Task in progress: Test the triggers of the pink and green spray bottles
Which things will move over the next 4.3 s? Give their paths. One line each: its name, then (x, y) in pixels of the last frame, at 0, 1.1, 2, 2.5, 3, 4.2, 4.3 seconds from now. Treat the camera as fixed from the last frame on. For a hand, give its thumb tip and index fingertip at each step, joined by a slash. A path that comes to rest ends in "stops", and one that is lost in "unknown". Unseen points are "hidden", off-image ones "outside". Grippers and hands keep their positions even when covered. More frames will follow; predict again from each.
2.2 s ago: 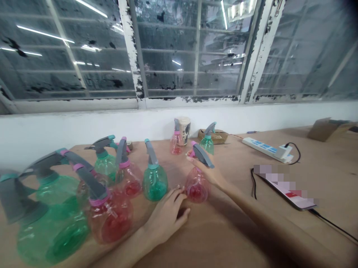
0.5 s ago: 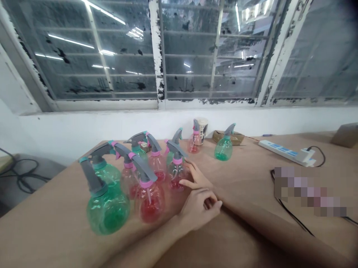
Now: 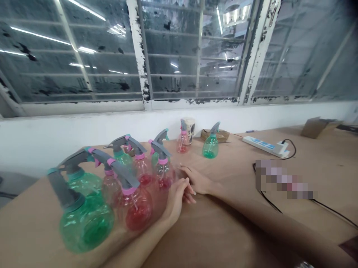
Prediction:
green spray bottle: (211, 144) (211, 144) (210, 145) (210, 160) (207, 190) (201, 190) (200, 189)
pink spray bottle: (183, 140) (184, 140) (184, 140) (184, 140) (184, 140) (219, 152) (224, 153)
left hand: (189, 176)/(192, 192) (197, 185)/(195, 196) (199, 187)/(197, 197) (199, 190)/(197, 198) unknown

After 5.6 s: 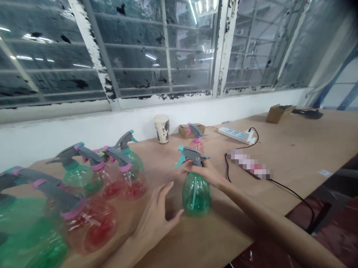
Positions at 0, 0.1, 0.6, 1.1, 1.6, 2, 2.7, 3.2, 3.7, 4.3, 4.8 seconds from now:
green spray bottle: (196, 189) (196, 186) (187, 191) (187, 191) (186, 190) (186, 190) (188, 190) (191, 185) (181, 177) (185, 181) (186, 180)
left hand: (176, 208)/(173, 184) (176, 208)/(173, 185) (189, 209)/(179, 183) (191, 210)/(180, 181) (192, 212)/(181, 181) (191, 212)/(180, 181) (190, 211)/(179, 182) (183, 207)/(181, 192) (177, 205)/(172, 188) stops
right hand: (184, 168)/(181, 169) (186, 168)/(182, 170) (174, 175)/(171, 167) (173, 180)/(168, 167) (175, 178)/(168, 163) (177, 179)/(167, 164) (175, 174)/(173, 163) (182, 166)/(180, 156) (172, 162)/(168, 152) (174, 163)/(175, 161) (176, 165)/(173, 155)

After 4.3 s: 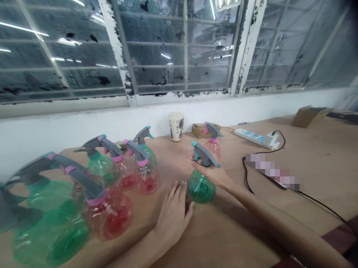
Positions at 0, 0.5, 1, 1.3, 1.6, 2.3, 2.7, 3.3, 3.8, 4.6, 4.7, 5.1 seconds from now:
green spray bottle: (202, 180) (203, 179) (201, 178) (193, 175) (192, 173) (192, 174) (187, 172) (189, 172) (193, 173) stops
left hand: (190, 203)/(186, 185) (191, 203)/(187, 185) (189, 203)/(186, 185) (187, 203)/(182, 179) (187, 202)/(181, 177) (187, 203)/(182, 178) (185, 203)/(178, 179) (184, 203)/(179, 179) stops
right hand: (191, 161)/(192, 158) (193, 163)/(190, 153) (190, 162)/(188, 147) (181, 158)/(178, 148) (180, 157)/(176, 151) (180, 157)/(179, 151) (171, 157)/(167, 150) (179, 156)/(175, 149) (181, 153)/(182, 155) (180, 155)/(177, 146) (180, 156)/(177, 145) (180, 156)/(177, 148)

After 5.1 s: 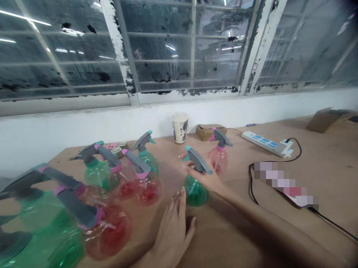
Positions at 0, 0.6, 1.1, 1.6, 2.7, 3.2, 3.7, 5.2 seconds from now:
green spray bottle: (197, 184) (196, 183) (196, 183) (192, 180) (170, 165) stops
pink spray bottle: (218, 156) (218, 156) (218, 156) (218, 156) (218, 156) (214, 160) (213, 176) (215, 190)
left hand: (189, 217)/(185, 191) (189, 217)/(185, 191) (189, 218)/(185, 191) (187, 217)/(184, 191) (193, 230)/(198, 204) (193, 230)/(198, 205) stops
right hand: (184, 168)/(181, 159) (185, 166)/(181, 158) (184, 166)/(181, 157) (180, 161)/(178, 153) (223, 158)/(231, 151) (209, 147)/(211, 148) (206, 162)/(209, 154) (208, 173)/(203, 163)

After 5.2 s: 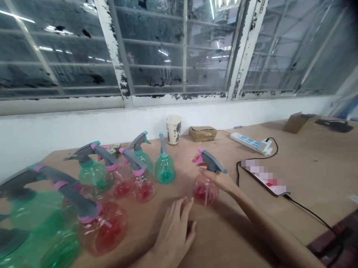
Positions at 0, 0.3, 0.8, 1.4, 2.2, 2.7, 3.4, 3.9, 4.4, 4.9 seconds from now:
pink spray bottle: (206, 184) (208, 185) (212, 187) (214, 187) (218, 189) stops
left hand: (188, 223)/(193, 201) (189, 223)/(193, 201) (190, 221)/(194, 201) (192, 221)/(195, 207) stops
right hand: (199, 168)/(195, 160) (201, 166)/(201, 165) (202, 167)/(199, 160) (202, 170)/(201, 164) (207, 166)/(208, 166) (207, 166)/(204, 151) (204, 171)/(201, 162) (206, 168)/(205, 165) (208, 168)/(205, 162) (205, 168)/(204, 152)

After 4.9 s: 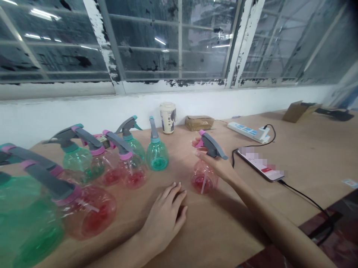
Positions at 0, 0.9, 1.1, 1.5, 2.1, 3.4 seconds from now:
right hand: (195, 152)/(195, 136) (196, 152)/(202, 154) (196, 152)/(202, 155) (195, 152)/(196, 134) (195, 153)/(196, 134) (196, 152)/(196, 138)

